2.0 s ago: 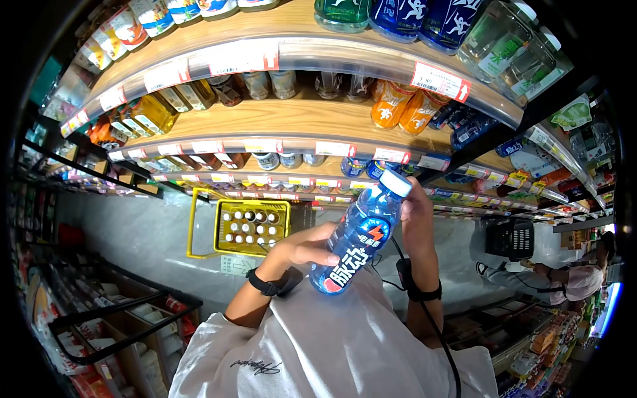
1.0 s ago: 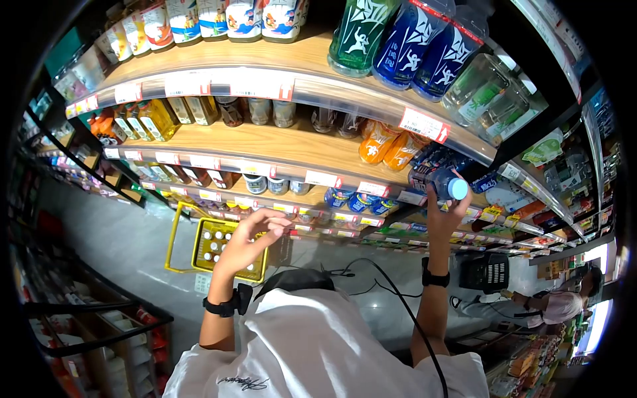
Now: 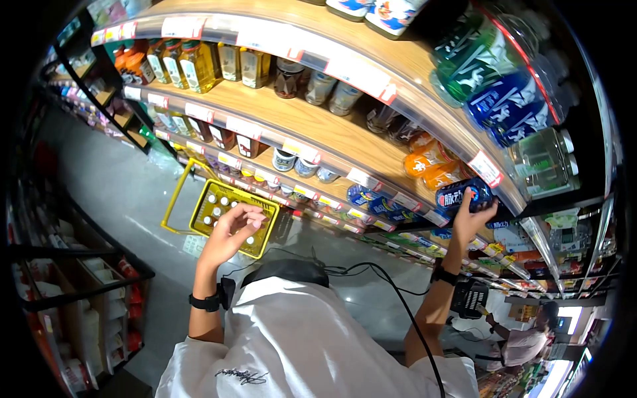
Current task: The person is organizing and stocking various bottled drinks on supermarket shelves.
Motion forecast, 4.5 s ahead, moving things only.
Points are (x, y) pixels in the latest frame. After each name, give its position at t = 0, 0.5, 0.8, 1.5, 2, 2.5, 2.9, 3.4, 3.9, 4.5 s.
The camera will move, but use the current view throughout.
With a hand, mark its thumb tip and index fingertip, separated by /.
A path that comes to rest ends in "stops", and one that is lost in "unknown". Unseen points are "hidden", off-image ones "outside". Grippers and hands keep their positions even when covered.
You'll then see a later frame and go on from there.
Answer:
tea bottle with pale blue label: (344, 99) (344, 99) (348, 94) (291, 183) (319, 143) (346, 99) (343, 100) stops
yellow tea bottle with green neck band: (197, 67) (197, 67) (197, 67) (197, 67) (197, 67) (197, 67) (197, 67) (197, 67) (199, 68) (310, 190)
left hand: (258, 221)/(261, 210) (217, 218)/(219, 206) (196, 220)/(198, 208) (237, 225)/(241, 177) (209, 205)/(214, 193) (174, 204)/(176, 196) (193, 203)/(194, 193) (200, 96)/(202, 63) (206, 79)/(206, 59) (318, 207)/(314, 163)
right hand: (470, 187)/(492, 193) (341, 98)/(372, 85) (333, 87)/(370, 74) (268, 184)/(300, 146) (294, 151)/(321, 118) (340, 90)/(366, 82) (342, 85)/(368, 79) (307, 174)/(319, 148) (333, 219)/(344, 201) (299, 234)/(322, 182)

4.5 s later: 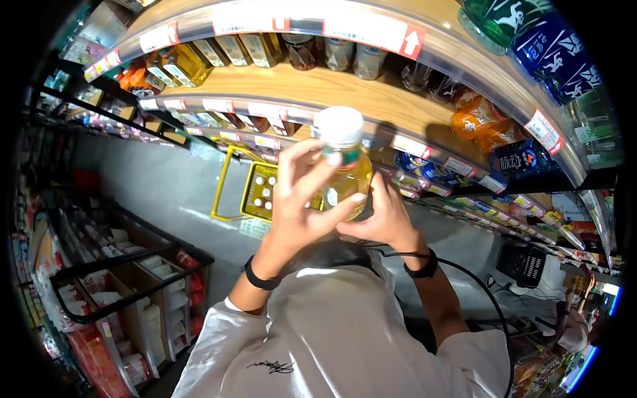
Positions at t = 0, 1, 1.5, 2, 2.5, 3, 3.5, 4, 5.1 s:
yellow tea bottle with green neck band: (343, 171) (408, 232) (409, 229) (407, 222) (397, 206) (221, 87) (201, 70) (203, 64) (204, 64)
left hand: (353, 192)/(333, 147) (410, 242)/(416, 200) (416, 237)/(417, 199) (413, 227)/(412, 195) (412, 223)/(396, 183) (242, 88)/(210, 74) (210, 58)/(176, 57) (216, 73)/(176, 62) (331, 129)/(326, 118)
right hand: (339, 221)/(357, 159) (400, 269)/(408, 227) (402, 266)/(410, 223) (400, 258)/(408, 218) (390, 230)/(407, 188) (372, 217)/(383, 193) (357, 234)/(365, 219) (346, 243)/(355, 231) (338, 251)/(346, 244)

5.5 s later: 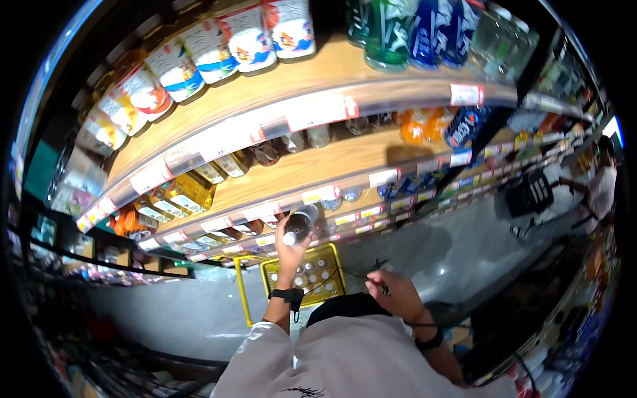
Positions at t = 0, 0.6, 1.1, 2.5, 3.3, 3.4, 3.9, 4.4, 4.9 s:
dark drink bottle with white label: (302, 223) (336, 277) (316, 236) (307, 209) stops
red tea bottle with green neck band: (273, 220) (273, 220) (273, 220) (277, 221) (272, 225) (274, 232) (293, 260) (334, 282) (333, 275)
left hand: (310, 232)/(289, 215) (347, 291)/(328, 253) (328, 243)/(311, 220) (285, 221)/(266, 215) (283, 225)/(257, 216) (284, 232)/(260, 219) (288, 261)/(274, 248) (286, 268)/(301, 263) (314, 276)/(307, 256)
right hand: (369, 282)/(372, 272) (343, 293)/(341, 256) (370, 291)/(372, 269) (370, 293)/(368, 278) (369, 297)/(368, 285) (368, 297)/(367, 284) (350, 298)/(350, 266) (332, 304)/(334, 272) (329, 299)/(334, 271)

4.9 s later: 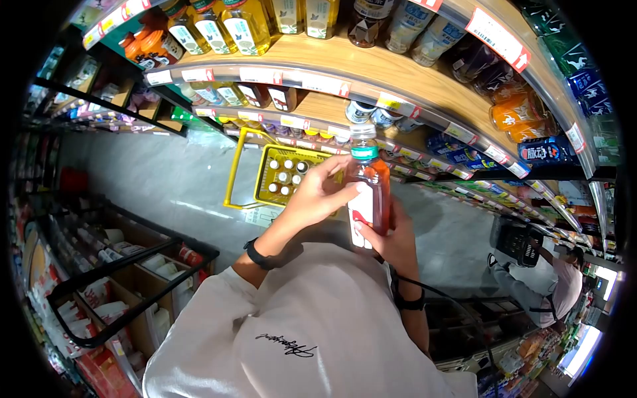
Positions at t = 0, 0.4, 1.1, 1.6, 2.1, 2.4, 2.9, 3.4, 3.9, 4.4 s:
red tea bottle with green neck band: (367, 194) (342, 167) (316, 108) stops
amber tea bottle with white and blue label: (408, 123) (408, 123) (408, 123) (408, 123) (408, 123) (408, 123) (407, 129) (423, 157) (405, 189) (426, 183)
left hand: (363, 186)/(360, 159) (360, 182)/(339, 136) (330, 113)/(308, 90) (329, 99)/(315, 87) (328, 111)/(307, 89) (298, 177)/(290, 169) (322, 206)/(316, 204) (340, 178)/(333, 167) (397, 200)/(408, 180) (403, 190)/(411, 158)
right hand: (358, 220)/(375, 192) (363, 207)/(385, 174) (404, 230)/(407, 221) (403, 230)/(407, 221) (413, 191)/(427, 167) (413, 130)/(421, 122) (411, 127)/(413, 123) (408, 163)/(435, 146) (425, 171)/(443, 153) (419, 199)/(437, 160)

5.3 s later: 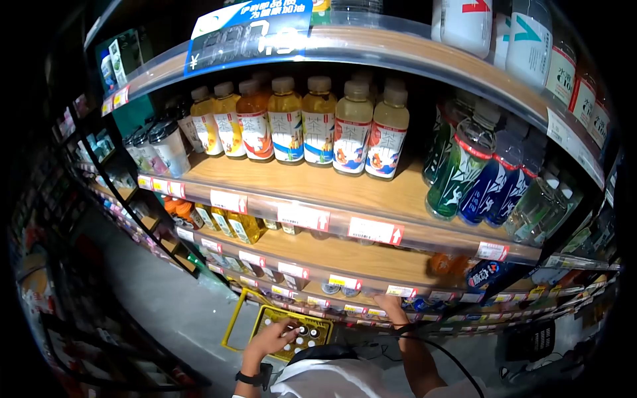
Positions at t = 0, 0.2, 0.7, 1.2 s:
left hand: (298, 329)/(296, 322) (306, 325)/(301, 322) (330, 324)/(328, 316) (291, 267)/(296, 260)
right hand: (368, 292)/(380, 285) (375, 294)/(378, 289) (372, 289)/(376, 287) (394, 307)/(395, 301)

